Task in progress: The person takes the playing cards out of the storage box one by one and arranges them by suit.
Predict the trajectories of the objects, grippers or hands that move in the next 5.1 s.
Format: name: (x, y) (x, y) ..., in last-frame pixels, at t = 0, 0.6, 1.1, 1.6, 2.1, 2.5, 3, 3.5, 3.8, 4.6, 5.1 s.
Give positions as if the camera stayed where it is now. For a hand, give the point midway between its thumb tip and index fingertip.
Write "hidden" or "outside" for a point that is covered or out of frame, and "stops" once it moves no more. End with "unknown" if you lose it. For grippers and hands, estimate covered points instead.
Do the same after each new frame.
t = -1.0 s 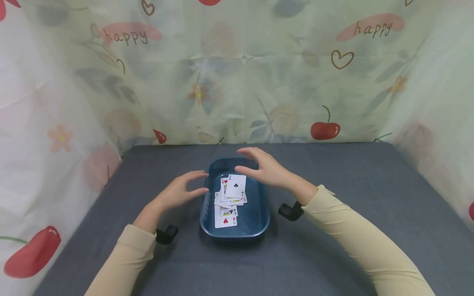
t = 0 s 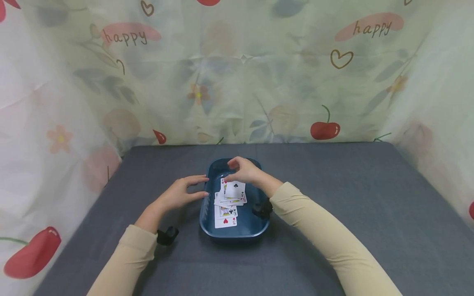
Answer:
ace of clubs card: (236, 187) (234, 186) (231, 187) (227, 182) (233, 172) (256, 163) (284, 169) (286, 180) (285, 183) stops
right hand: (227, 171) (228, 180) (229, 183) (225, 180) (228, 170) (250, 161) (278, 167) (281, 178) (280, 180) (267, 163) (240, 156)

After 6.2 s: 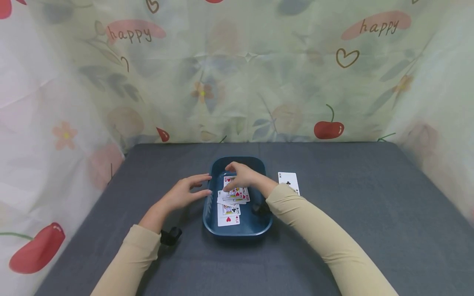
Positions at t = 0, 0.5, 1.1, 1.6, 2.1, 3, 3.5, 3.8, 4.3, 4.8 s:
king of hearts card: (233, 188) (231, 187) (230, 187) (229, 188) (226, 186) (235, 174) (256, 167) (270, 167) (296, 170) (311, 177)
right hand: (225, 177) (227, 184) (226, 185) (226, 186) (224, 184) (232, 171) (253, 165) (268, 167) (293, 171) (307, 175)

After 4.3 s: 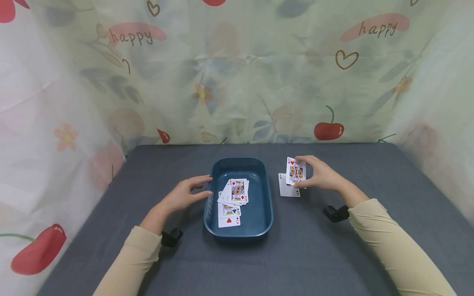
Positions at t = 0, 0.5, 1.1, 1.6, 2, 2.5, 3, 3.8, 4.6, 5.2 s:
king of hearts card: (296, 171) (311, 178) (313, 182) (314, 185) stops
right hand: (293, 172) (307, 176) (310, 180) (309, 182) (307, 179) (289, 166) (262, 163) (230, 167) (227, 178) (229, 188)

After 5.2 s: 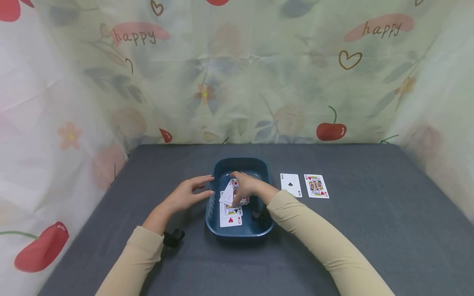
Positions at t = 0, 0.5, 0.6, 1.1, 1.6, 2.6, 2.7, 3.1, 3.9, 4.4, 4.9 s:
king of diamonds card: (236, 190) (236, 190) (237, 190) (235, 191) (234, 191) (231, 188) (230, 186) (233, 179) (260, 168) (294, 166) (323, 173)
right hand: (230, 188) (232, 188) (232, 187) (231, 189) (230, 189) (229, 183) (229, 182) (232, 176) (257, 166) (289, 165) (318, 171)

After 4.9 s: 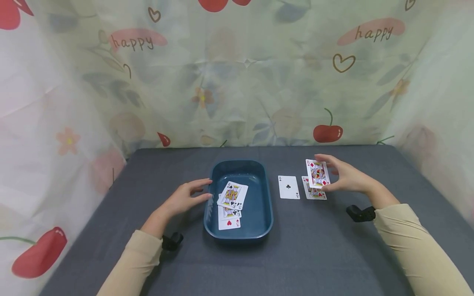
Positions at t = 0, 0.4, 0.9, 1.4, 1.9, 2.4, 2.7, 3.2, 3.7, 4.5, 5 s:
king of diamonds card: (318, 173) (331, 177) (337, 184) stops
right hand: (315, 172) (328, 176) (334, 182) (333, 185) (329, 181) (303, 168) (284, 163) (252, 158) (231, 168) (225, 188) (227, 192)

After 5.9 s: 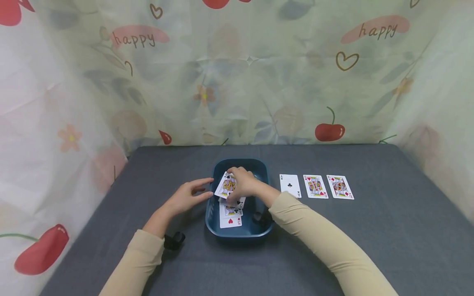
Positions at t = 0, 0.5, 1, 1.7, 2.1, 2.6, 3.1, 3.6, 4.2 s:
king of spades card: (227, 186) (231, 176) (246, 171) (276, 175) (289, 189) (295, 209) (296, 215) stops
right hand: (227, 184) (233, 175) (246, 172) (275, 176) (287, 188) (292, 207) (293, 213) (292, 211) (276, 180)

